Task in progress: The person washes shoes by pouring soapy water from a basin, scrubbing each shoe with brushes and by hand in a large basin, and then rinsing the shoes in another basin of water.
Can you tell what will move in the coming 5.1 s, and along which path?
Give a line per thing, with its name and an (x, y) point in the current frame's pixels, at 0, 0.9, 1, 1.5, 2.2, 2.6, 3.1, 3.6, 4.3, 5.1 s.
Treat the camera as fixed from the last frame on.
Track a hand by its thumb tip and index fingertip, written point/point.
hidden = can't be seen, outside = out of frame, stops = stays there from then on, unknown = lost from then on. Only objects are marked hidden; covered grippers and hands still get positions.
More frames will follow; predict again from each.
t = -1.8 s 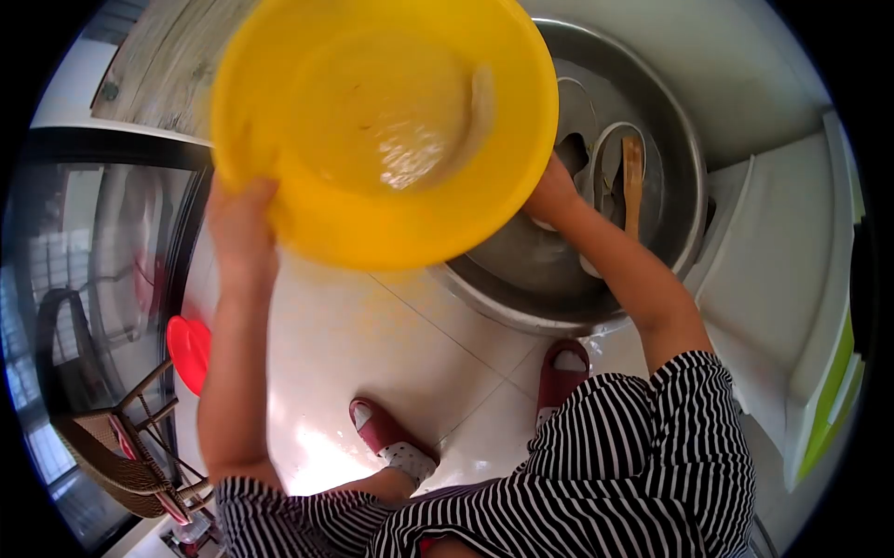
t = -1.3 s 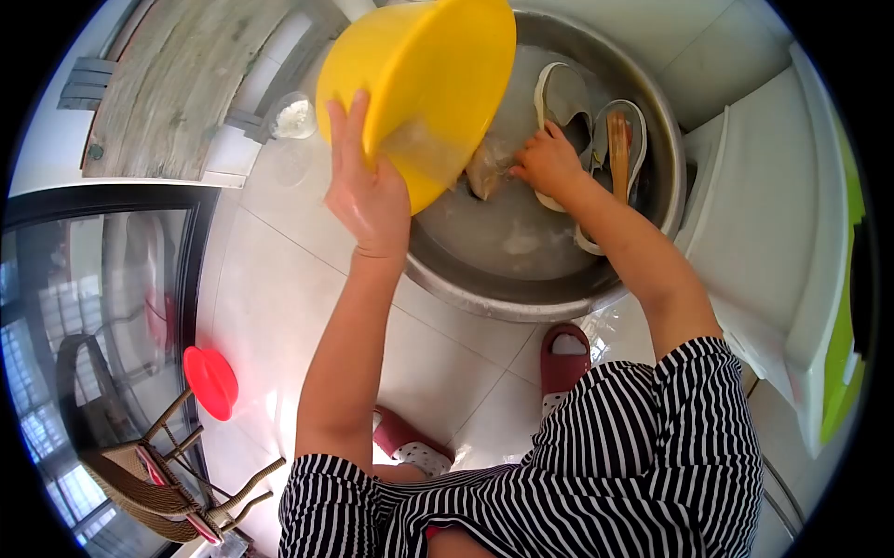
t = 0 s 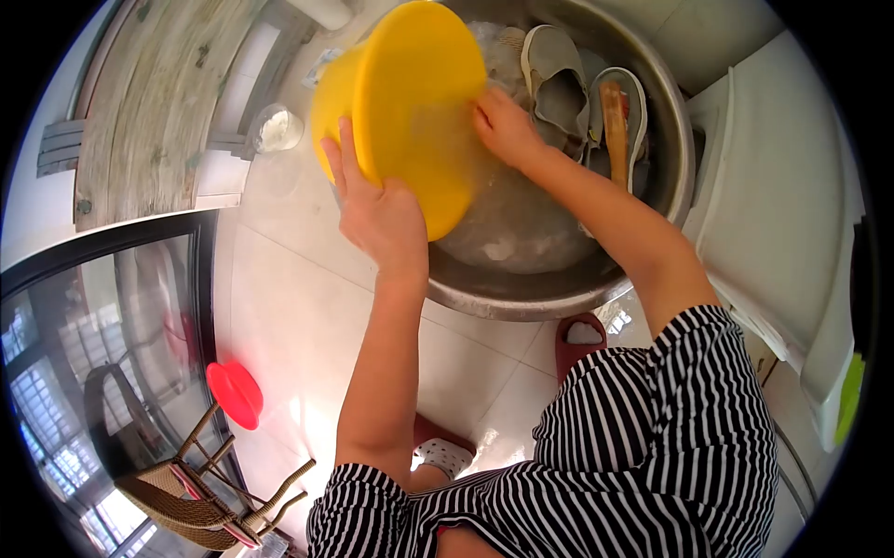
yellow plastic basin: (402, 119) (402, 105) (404, 102) (403, 105) (402, 111) (402, 113) (410, 107) (410, 106) (404, 103) (412, 96)
left hand: (383, 166)/(349, 116) (394, 182)/(375, 169) (361, 156)/(348, 159) (385, 175)/(361, 180) (396, 192)/(388, 179) (435, 205)/(421, 190) (407, 199)/(397, 191) (382, 192)/(363, 171) (380, 168)/(338, 133) (417, 175)/(413, 165)
right hand: (477, 107)/(469, 101) (421, 167)/(411, 157) (428, 162)/(425, 149) (425, 157)/(414, 141) (421, 174)/(421, 175) (425, 181)/(418, 179) (433, 167)/(432, 172) (427, 155)/(419, 149) (344, 37)/(334, 48) (424, 171)/(412, 158)

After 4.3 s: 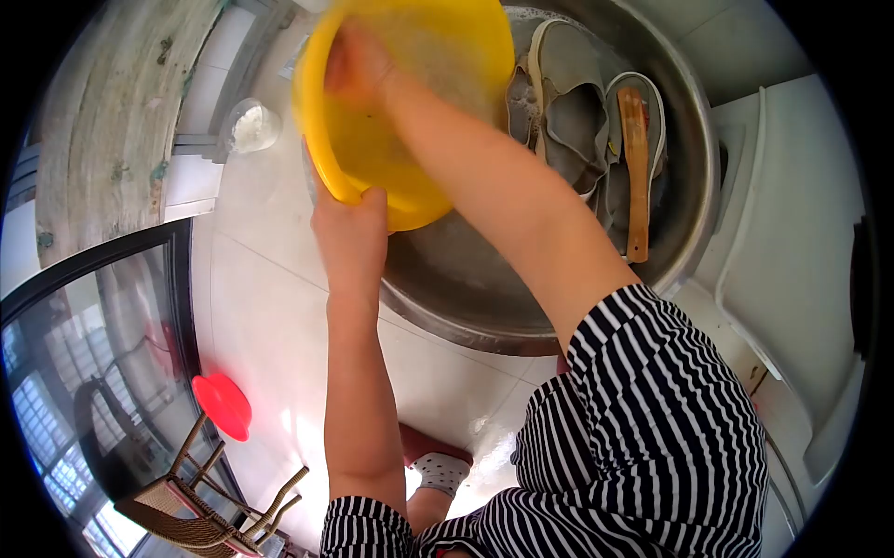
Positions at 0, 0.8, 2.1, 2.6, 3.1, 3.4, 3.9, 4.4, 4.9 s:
yellow plastic basin: (402, 105) (409, 94) (384, 206) (400, 201) (401, 195) (420, 189) (472, 226) (410, 251) (145, 290)
grey slip-on shoe with white sole: (570, 109) (570, 109) (570, 109) (570, 109) (570, 109) (570, 109) (570, 109) (558, 106) (549, 104)
left hand: (372, 188)/(320, 141) (415, 189)/(408, 174) (232, 252)/(253, 215) (263, 229)/(275, 195) (270, 228)/(286, 193) (268, 222)/(301, 192) (381, 262)/(386, 243) (278, 348)/(314, 328) (136, 398)/(121, 366)
right hand: (329, 20)/(315, 34) (421, 183)/(407, 166) (505, 194)/(508, 182) (395, 321)/(353, 218) (465, 130)/(473, 77) (415, 360)/(350, 346) (419, 33)/(431, 32) (551, 80)/(498, 86) (508, 100)/(511, 73)

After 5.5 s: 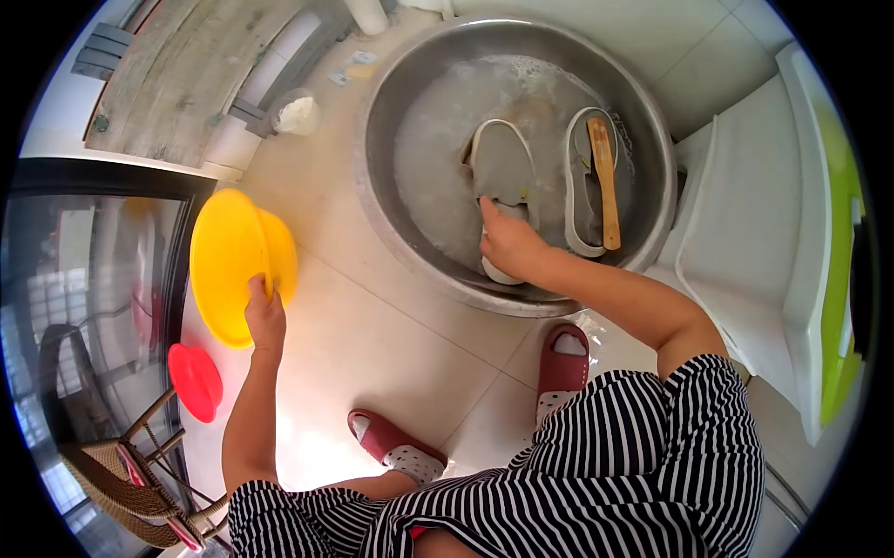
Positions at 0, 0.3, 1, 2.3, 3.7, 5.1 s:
wooden scrub brush: (605, 180) (605, 180) (605, 180) (476, 168) hidden (502, 170)
beige knit shoe with black sole: (513, 126) (513, 126) (463, 145) (444, 153) (464, 211) (451, 188)
grey slip-on shoe with white sole: (504, 193) (496, 200) (529, 201) (532, 165) stops
left hand: (271, 284)/(263, 273) (293, 289)/(282, 267) (462, 174)/(442, 150) (437, 155)/(455, 157) (465, 194)/(471, 186) (442, 175)/(431, 179)
right hand: (485, 234)/(485, 201) (486, 131)/(505, 107) (518, 122)/(516, 93) (455, 117)/(466, 119) (440, 161)/(432, 152) (466, 128)/(476, 113)

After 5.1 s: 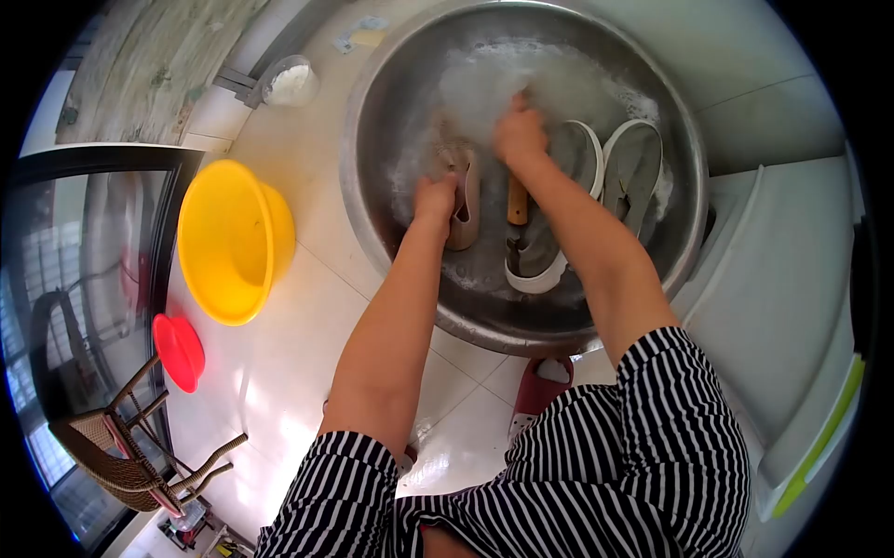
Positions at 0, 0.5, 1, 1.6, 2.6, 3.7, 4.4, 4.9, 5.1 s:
wooden scrub brush: (518, 174) (508, 184) (497, 193) (504, 195) hidden hidden (479, 96) (445, 161) (492, 110)
beige knit shoe with black sole: (457, 188) (461, 173) (464, 210) (462, 199) (445, 157) (466, 123) (467, 144) (482, 133) (471, 160)
left hand: (450, 169)/(437, 170) (451, 184)/(455, 162) (446, 171)/(443, 165) (450, 168)/(443, 155) (424, 154)/(443, 155) (429, 153)/(444, 141) (450, 147)/(442, 135) (468, 168)/(466, 158) (476, 172)/(444, 154)
right hand: (485, 118)/(499, 101) (435, 153)/(425, 123) (473, 124)/(485, 98) (466, 143)/(462, 120) (461, 160)/(454, 134) (456, 146)/(447, 116) (480, 101)/(475, 79) (455, 161)/(447, 132) (483, 117)/(485, 93)

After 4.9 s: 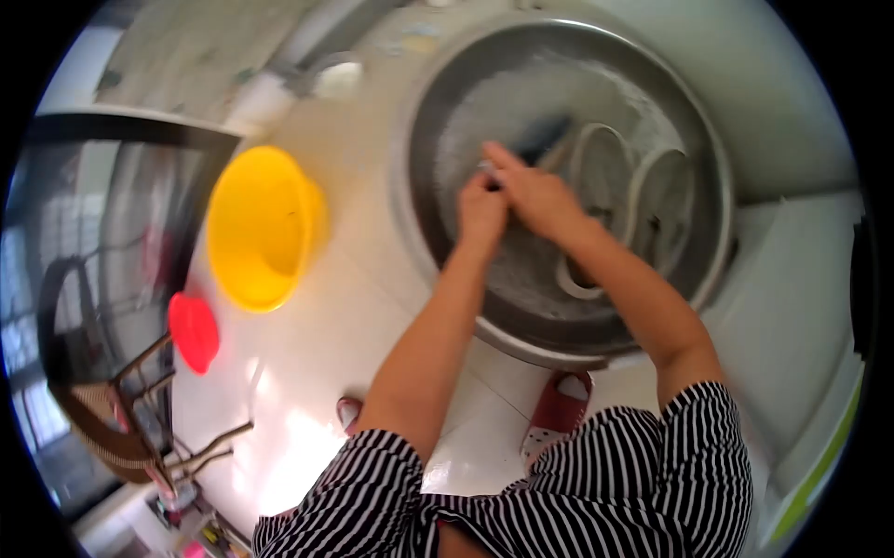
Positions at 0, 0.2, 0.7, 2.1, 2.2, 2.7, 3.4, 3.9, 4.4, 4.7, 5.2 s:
wooden scrub brush: (492, 170) (529, 125) (449, 221) (496, 207) (501, 180) (544, 133) (577, 182) (579, 193) stops
beige knit shoe with black sole: (531, 146) (517, 172) (521, 173) (489, 155) (495, 161) (513, 188) (508, 181) (589, 174) (575, 196) (575, 192) (597, 202)
left hand: (515, 179)/(513, 169) (520, 184)/(490, 163) (506, 191)/(488, 185) (475, 184)/(495, 178) (482, 190)/(500, 184) (493, 178)/(498, 183) (519, 184)/(514, 176) (565, 193)/(570, 179) (573, 173)/(531, 152) (568, 172)/(563, 151) (584, 160)/(579, 175)
right hand: (504, 170)/(498, 141) (531, 131)/(534, 108) (482, 232)/(462, 197) (505, 231)/(502, 189) (511, 188)/(508, 153) (538, 140)/(539, 118) (557, 142)/(571, 122) (593, 108)/(589, 88) (614, 164)/(607, 172) (591, 155)/(578, 165) (621, 152)/(598, 159)

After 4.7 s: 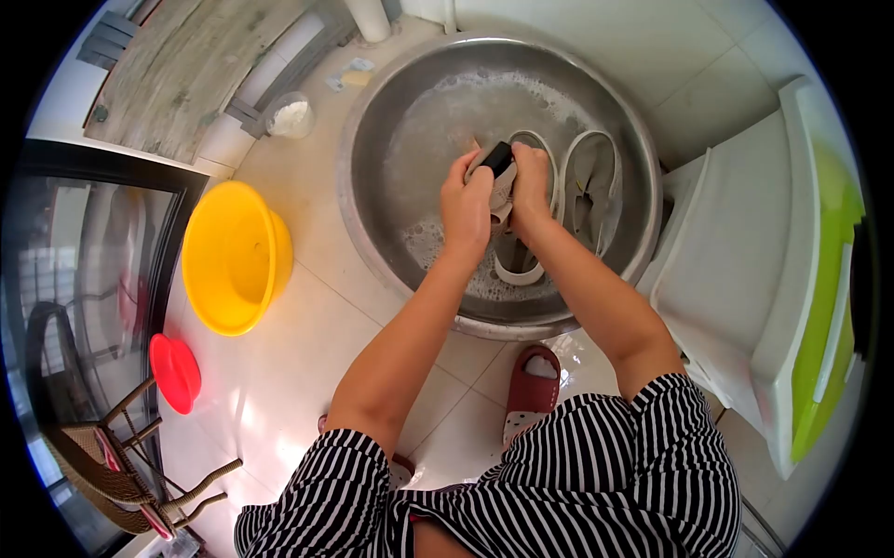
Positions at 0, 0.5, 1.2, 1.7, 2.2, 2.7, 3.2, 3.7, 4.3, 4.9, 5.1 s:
wooden scrub brush: (475, 146) (475, 146) (475, 146) (475, 146) (475, 146) (475, 146) (475, 146) (481, 144) (519, 124) (500, 137) (539, 105)
beige knit shoe with black sole: (499, 179) (517, 182) (535, 204) (502, 248) (520, 142) hidden hidden hidden hidden hidden hidden
grey slip-on shoe with white sole: (524, 216) (524, 216) (524, 216) (524, 216) (524, 216) (524, 216) (524, 216) (524, 216) (486, 185) (436, 155) (436, 155)
beige knit shoe with black sole: hidden hidden hidden hidden hidden hidden hidden hidden (532, 209) (507, 209) (517, 148)
left hand: (485, 160)/(481, 146) (494, 145)/(495, 161) (550, 188)/(526, 200) (517, 205)/(502, 203) (488, 150)/(474, 140) unknown
right hand: (508, 145)/(499, 157) (533, 136)/(514, 147) (508, 167)/(481, 181) (514, 186)/(480, 193) (577, 157)/(527, 157) (529, 175)/(484, 161) (542, 165)/(533, 157) (501, 189)/(493, 151) (530, 161)/(546, 155) (513, 186)/(526, 178) (536, 126)/(534, 124)

